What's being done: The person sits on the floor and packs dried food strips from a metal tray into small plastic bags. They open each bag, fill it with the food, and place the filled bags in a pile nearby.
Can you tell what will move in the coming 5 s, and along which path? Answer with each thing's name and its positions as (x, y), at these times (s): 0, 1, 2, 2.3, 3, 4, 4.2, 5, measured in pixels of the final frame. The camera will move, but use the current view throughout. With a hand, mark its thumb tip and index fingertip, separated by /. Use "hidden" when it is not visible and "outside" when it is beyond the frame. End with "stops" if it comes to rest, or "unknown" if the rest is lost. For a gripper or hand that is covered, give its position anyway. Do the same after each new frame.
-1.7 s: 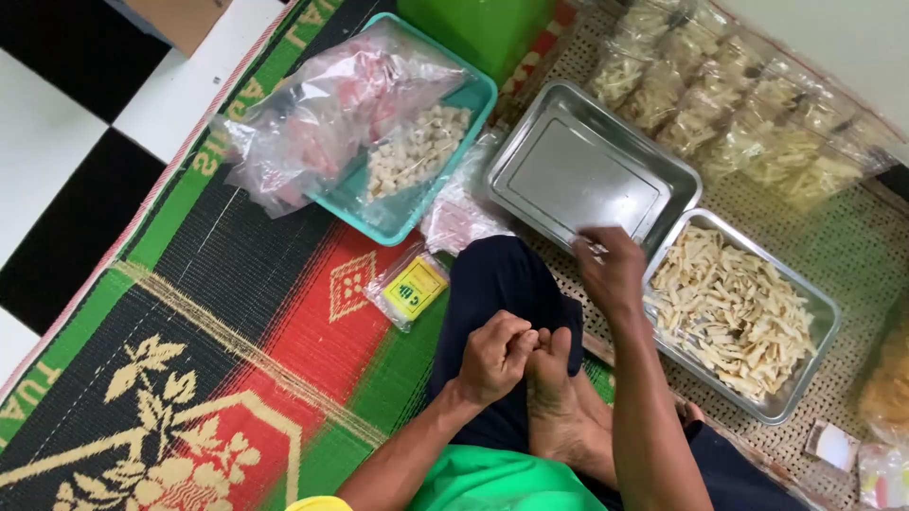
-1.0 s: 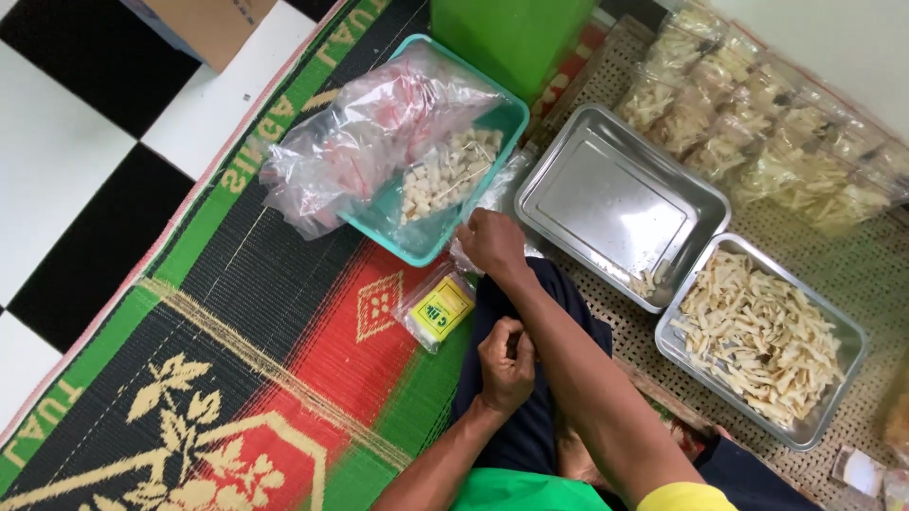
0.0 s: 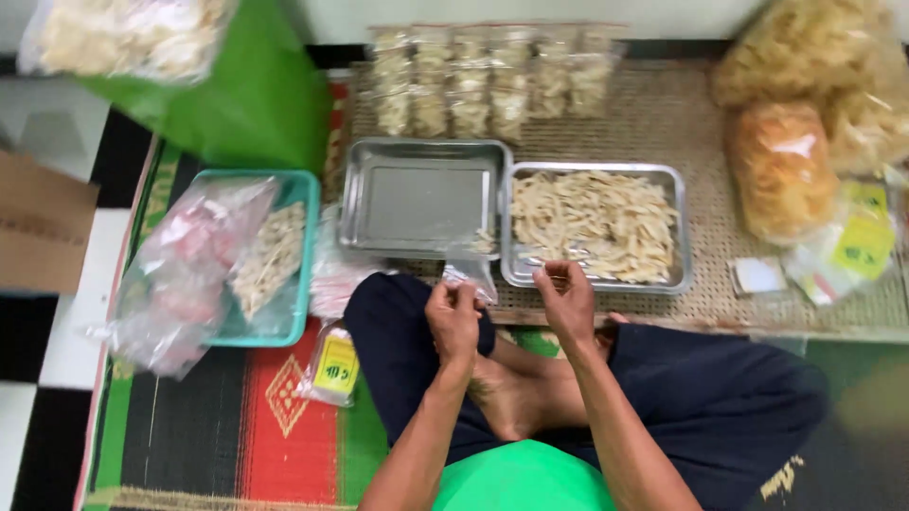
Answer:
small clear zip bag: (469, 277) (558, 280) (548, 279) (549, 277) (544, 268) (525, 262) (535, 253) (551, 248)
left hand: (469, 286)/(468, 288) (576, 287)/(561, 285) (566, 307)/(545, 260) (562, 294)/(553, 239) (543, 290)/(549, 237) (550, 273)/(521, 241) (560, 262)/(532, 231) (571, 263)/(551, 232)
right hand: (535, 273)/(547, 267) (558, 298)/(568, 309) (567, 285)/(565, 281) (561, 281)/(561, 274) (546, 286)/(554, 293) (576, 247)/(577, 242) (593, 236)/(598, 233) (562, 239)/(556, 221)

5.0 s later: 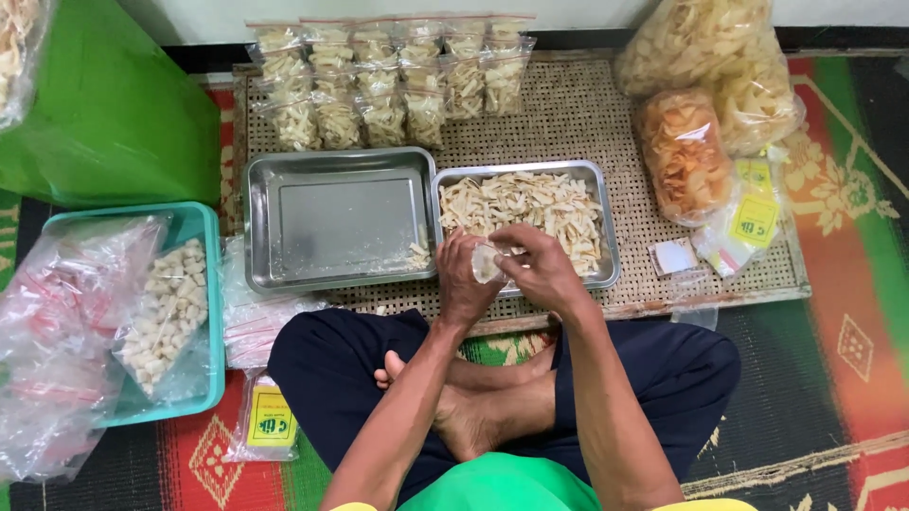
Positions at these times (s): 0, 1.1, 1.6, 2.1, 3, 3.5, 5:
small clear zip bag: (487, 263) (485, 272) (507, 271) (511, 269) (529, 260) (514, 259) (470, 265)
left hand: (509, 272)/(485, 244) (516, 287)/(478, 247) (533, 283)/(505, 244) (540, 278)/(511, 248) (535, 258)/(512, 210) (550, 310)/(501, 226) (497, 273)/(464, 240)
right hand: (498, 257)/(490, 238) (552, 252)/(562, 238) (516, 267)/(513, 261) (517, 253)/(514, 238) (561, 237)/(553, 242) (538, 248)/(539, 244) (522, 247)/(532, 233)

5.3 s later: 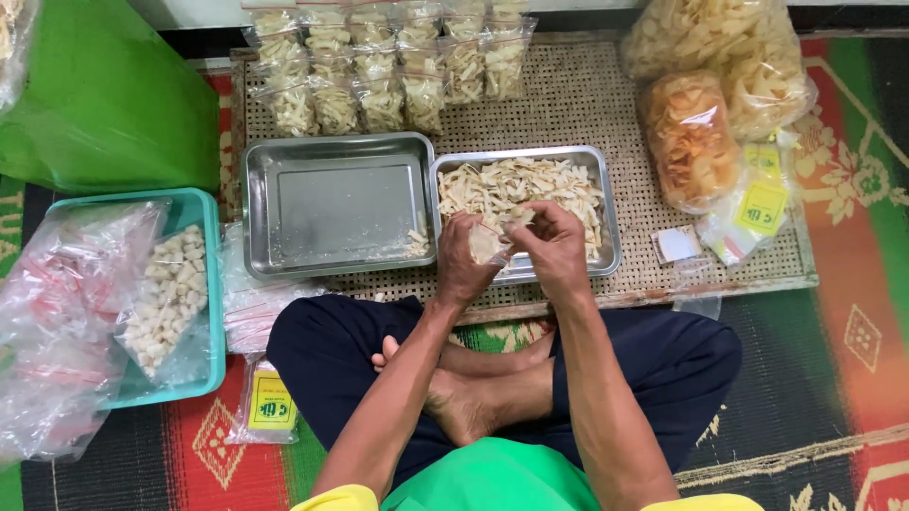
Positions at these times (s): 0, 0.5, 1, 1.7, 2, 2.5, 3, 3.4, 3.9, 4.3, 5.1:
small clear zip bag: (489, 244) (487, 236) (498, 215) (499, 221) (495, 232) (458, 244) (459, 252) (476, 252) (480, 251) (481, 254) (476, 247)
left hand: (512, 249)/(481, 217) (512, 241)/(492, 221) (520, 222)/(504, 199) (522, 233)/(496, 206) (516, 245)/(491, 214) (481, 244)/(451, 224) (490, 260)/(449, 233) (503, 260)/(469, 229) (502, 260)/(478, 229) (501, 257)/(485, 233) (497, 258)/(477, 231)
right hand: (505, 227)/(514, 210) (501, 234)/(497, 207) (508, 210)/(498, 189) (511, 221)/(505, 207) (517, 236)/(516, 231) (507, 227)/(512, 222) (486, 258)/(487, 244) (530, 242)/(533, 229) (499, 265)/(487, 257) (496, 262)/(483, 244) (484, 256)/(487, 250)

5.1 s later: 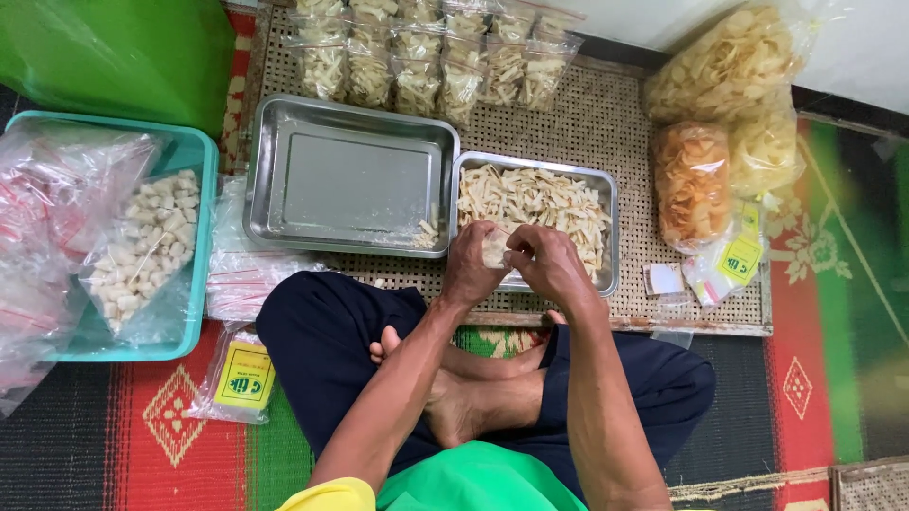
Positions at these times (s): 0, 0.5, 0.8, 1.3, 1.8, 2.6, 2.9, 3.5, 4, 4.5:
small clear zip bag: (496, 248) (479, 231) (463, 228) (488, 238) (494, 245) (495, 245) (493, 246) (486, 245) (491, 249) (494, 250)
left hand: (509, 262)/(497, 232) (503, 237)/(472, 213) (496, 234)/(457, 210) (515, 257)/(485, 219) (512, 263)/(493, 224) (513, 260)/(494, 226) (511, 262)/(491, 225) (507, 258)/(480, 215) (510, 257)/(487, 223) (510, 262)/(491, 226)
right hand: (508, 258)/(510, 253) (528, 258)/(531, 260) (474, 269)/(507, 246) (512, 258)/(516, 254) (545, 249)/(551, 243) (512, 239)/(510, 229) (520, 225)/(521, 219) (495, 272)/(501, 245) (536, 251)/(543, 247) (539, 239)/(545, 233)

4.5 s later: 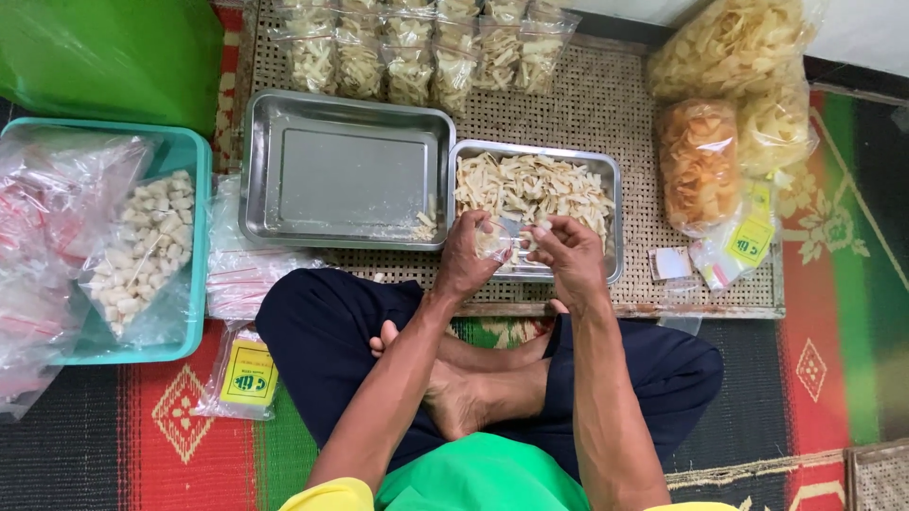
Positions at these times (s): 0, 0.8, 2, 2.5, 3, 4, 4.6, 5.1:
small clear zip bag: (491, 241) (486, 242) (492, 256) (461, 251) (478, 239) (494, 232) (486, 227) (487, 229)
left hand: (508, 253)/(488, 217) (503, 254)/(489, 222) (476, 237)/(475, 233) (444, 246)/(447, 219) (457, 236)/(467, 215) (481, 229)/(485, 208) (462, 222)/(465, 215) (464, 229)/(465, 220)
right hand: (536, 229)/(542, 222) (498, 245)/(494, 229) (529, 231)/(528, 227) (478, 253)/(483, 223) (533, 238)/(537, 231) (515, 241)/(509, 224) (545, 237)/(547, 243) (531, 295)/(541, 303)

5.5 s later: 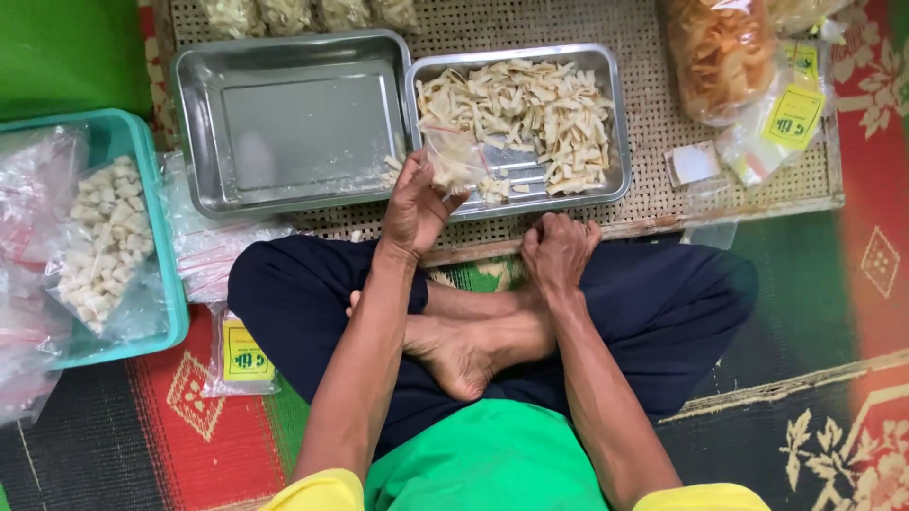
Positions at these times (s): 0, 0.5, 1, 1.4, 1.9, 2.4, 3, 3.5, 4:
small clear zip bag: (453, 158) (449, 164) (448, 165) (465, 171) (453, 175) (466, 201) (482, 174) (474, 160) (484, 174)
left hand: (430, 164)/(433, 153) (427, 168)/(429, 158) (425, 171)/(422, 162) (438, 178)/(439, 168) (426, 184)/(425, 174) (443, 208)/(443, 191) (460, 184)/(459, 171) (453, 174)/(450, 156) (456, 191)/(455, 169)
right hand: (535, 223)/(544, 236) (556, 190)/(584, 177) (561, 139)/(576, 117) (518, 165)/(523, 152) (532, 157)/(536, 144) (543, 153)/(551, 133) (561, 134)/(572, 115) (498, 146)/(501, 131) (495, 135)/(502, 115)

